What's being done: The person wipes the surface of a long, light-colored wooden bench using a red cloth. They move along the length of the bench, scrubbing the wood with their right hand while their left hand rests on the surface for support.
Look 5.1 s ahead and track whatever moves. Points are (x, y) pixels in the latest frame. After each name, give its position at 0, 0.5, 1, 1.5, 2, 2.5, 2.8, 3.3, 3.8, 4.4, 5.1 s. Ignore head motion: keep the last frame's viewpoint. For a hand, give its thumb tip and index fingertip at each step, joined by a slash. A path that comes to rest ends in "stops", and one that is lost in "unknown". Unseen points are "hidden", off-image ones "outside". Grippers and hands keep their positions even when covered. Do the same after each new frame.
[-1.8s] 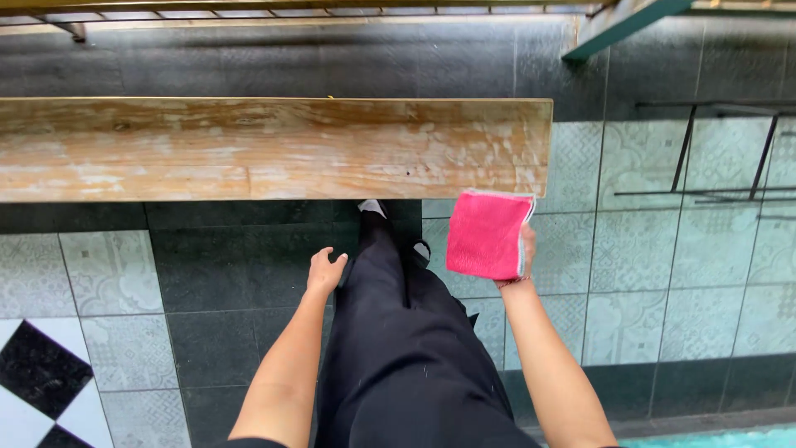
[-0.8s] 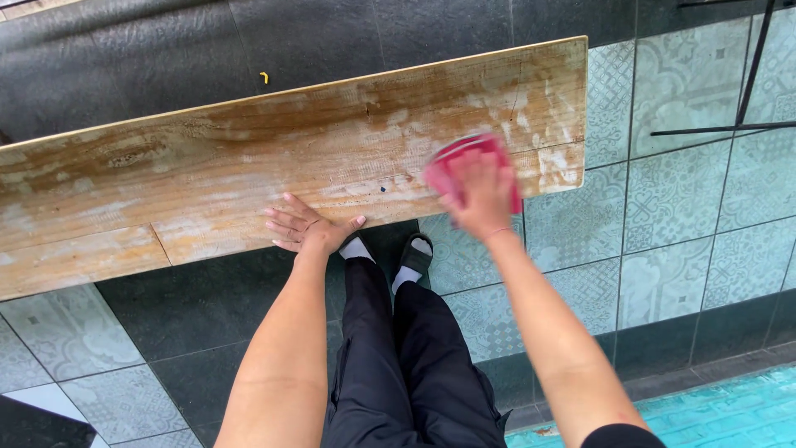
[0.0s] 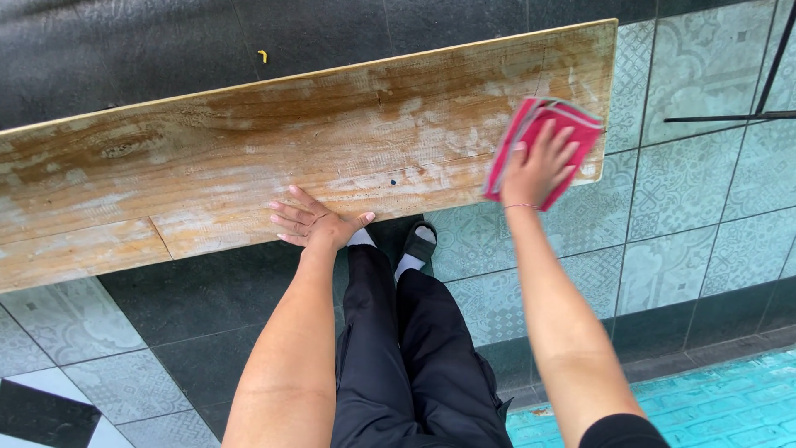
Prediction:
red cloth with gray trim: (544, 152) (513, 148) (442, 167) (407, 185) (520, 159) (551, 129) (437, 162) (436, 122) (583, 59) (555, 125) (384, 188)
right hand: (518, 146)/(552, 120) (484, 150)/(513, 120) (414, 189)/(411, 155) (385, 212)/(377, 180) (500, 158)/(531, 131) (525, 118)/(555, 94) (406, 191)/(391, 158) (397, 143)/(397, 100) (559, 31)/(600, 11) (532, 106)/(573, 86) (493, 147)/(511, 119)

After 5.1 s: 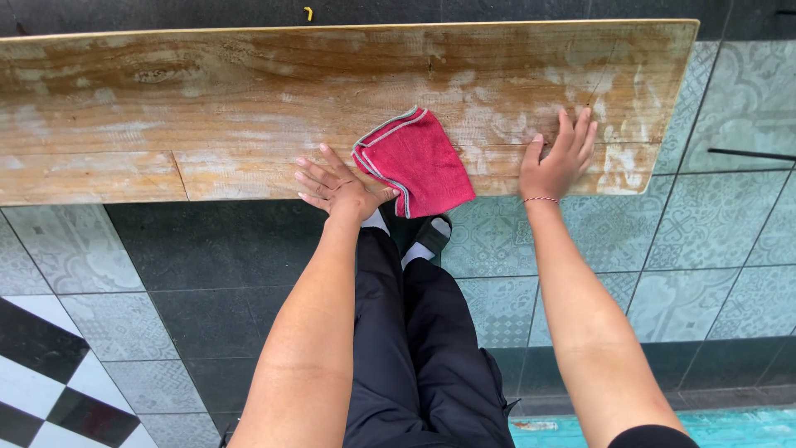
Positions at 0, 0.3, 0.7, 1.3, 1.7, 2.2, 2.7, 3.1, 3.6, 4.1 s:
red cloth with gray trim: (414, 162) (414, 162) (409, 168) (425, 158) (376, 90) (284, 102) (443, 171) (256, 158) (337, 164) (328, 182)
left hand: (402, 195)/(320, 146) (396, 198)/(320, 151) (452, 171)/(413, 141) (464, 188)/(469, 148) (429, 91)/(405, 48) (307, 80)/(274, 59) (475, 198)/(482, 165) (275, 141)/(237, 128) (370, 168)/(358, 133) (361, 188)/(349, 155)
right hand: (536, 139)/(562, 110) (532, 144)/(563, 114) (531, 150)/(561, 120) (525, 149)/(557, 120) (527, 149)/(558, 120) (530, 148)/(560, 121) (529, 150)/(560, 120) (529, 149)/(561, 119) (526, 150)/(560, 121) (494, 159)/(531, 144)

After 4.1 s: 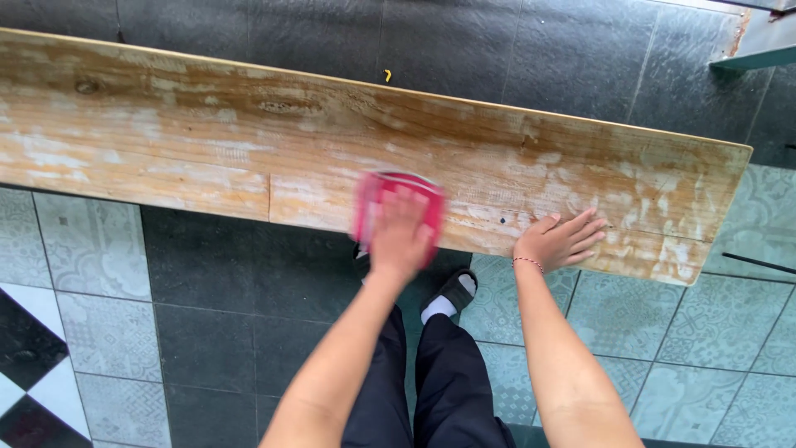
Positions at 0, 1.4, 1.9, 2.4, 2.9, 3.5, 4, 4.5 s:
red cloth with gray trim: (398, 218) (328, 121) (336, 167) (407, 208) (268, 182) (261, 160) (380, 206) (243, 182)
left hand: (429, 228)/(424, 197) (360, 109)/(329, 79) (369, 169)/(356, 134) (436, 221)/(433, 187) (286, 167)/(249, 152) (287, 155)/(255, 129) (399, 231)/(394, 198) (268, 182)/(236, 160)
right hand: (555, 219)/(593, 211) (527, 207)/(555, 175) (524, 208)/(555, 175) (524, 207)/(554, 173) (526, 206)/(556, 174) (529, 202)/(559, 171) (526, 199)/(559, 173) (478, 209)/(507, 182)

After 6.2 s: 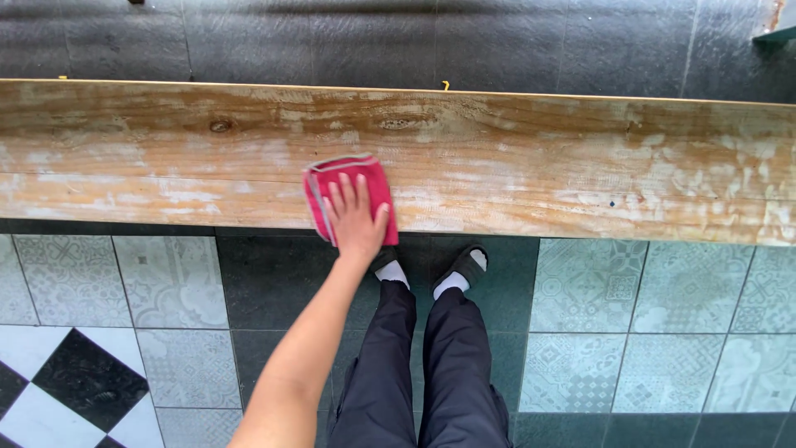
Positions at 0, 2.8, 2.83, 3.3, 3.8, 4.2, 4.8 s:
red cloth with gray trim: (351, 199) (384, 203) (373, 197) (354, 208) (323, 191) (411, 225) (389, 172)
left hand: (387, 207)/(361, 176) (418, 211)/(400, 175) (408, 205)/(387, 170) (387, 206)/(357, 178) (359, 193)/(332, 160) (445, 235)/(432, 200) (428, 169)/(403, 145)

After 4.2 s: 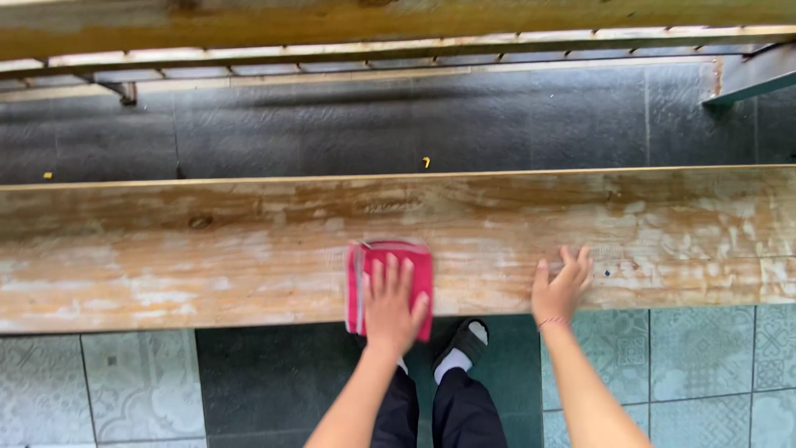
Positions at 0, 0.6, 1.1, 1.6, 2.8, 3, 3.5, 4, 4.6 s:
red cloth with gray trim: (389, 289) (364, 238) (289, 221) (393, 273) (322, 280) (396, 283) (252, 277) (218, 264) (287, 285)
left hand: (425, 297)/(409, 262) (401, 233)/(376, 210) (323, 219)/(294, 190) (420, 292)/(417, 258) (355, 281)/(331, 256) (429, 305)/(419, 272) (288, 281)/(264, 256) (259, 267)/(231, 237) (318, 309)/(311, 274)
right hand: (542, 265)/(564, 250) (552, 263)/(575, 248) (552, 260)/(571, 245) (548, 256)/(569, 243) (547, 258)/(566, 244) (542, 256)/(567, 244) (475, 270)/(506, 241) (359, 298)/(396, 252) (356, 301)/(399, 258)

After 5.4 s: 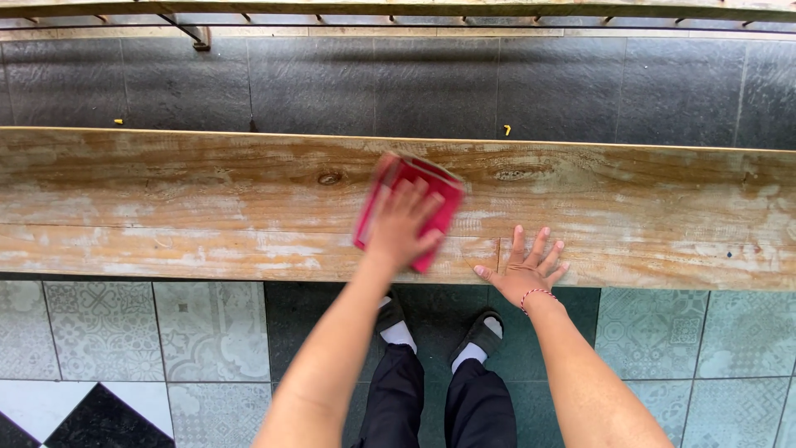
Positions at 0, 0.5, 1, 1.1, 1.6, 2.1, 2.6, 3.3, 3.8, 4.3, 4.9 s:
red cloth with gray trim: (408, 212) (408, 218) (275, 191) (270, 208) (314, 240) (401, 247) (243, 208) (337, 159) (442, 250) (216, 241) (206, 232)
left hand: (442, 234)/(442, 194) (447, 224)/(432, 189) (310, 184)/(277, 163) (304, 197)/(269, 179) (347, 243)/(330, 215) (436, 262)/(425, 226) (263, 189)/(228, 182) (365, 155)/(340, 135) (466, 262)/(461, 233) (232, 231)/(197, 231) (229, 234)/(202, 212)
right hand: (476, 270)/(521, 228) (475, 270)/(519, 228) (475, 269)/(520, 227) (476, 269)/(521, 227) (478, 272)/(521, 228) (480, 272)/(524, 230) (478, 271)/(520, 227) (477, 270)/(514, 226) (477, 272)/(512, 227) (476, 272)/(516, 227) (440, 257)/(509, 236)

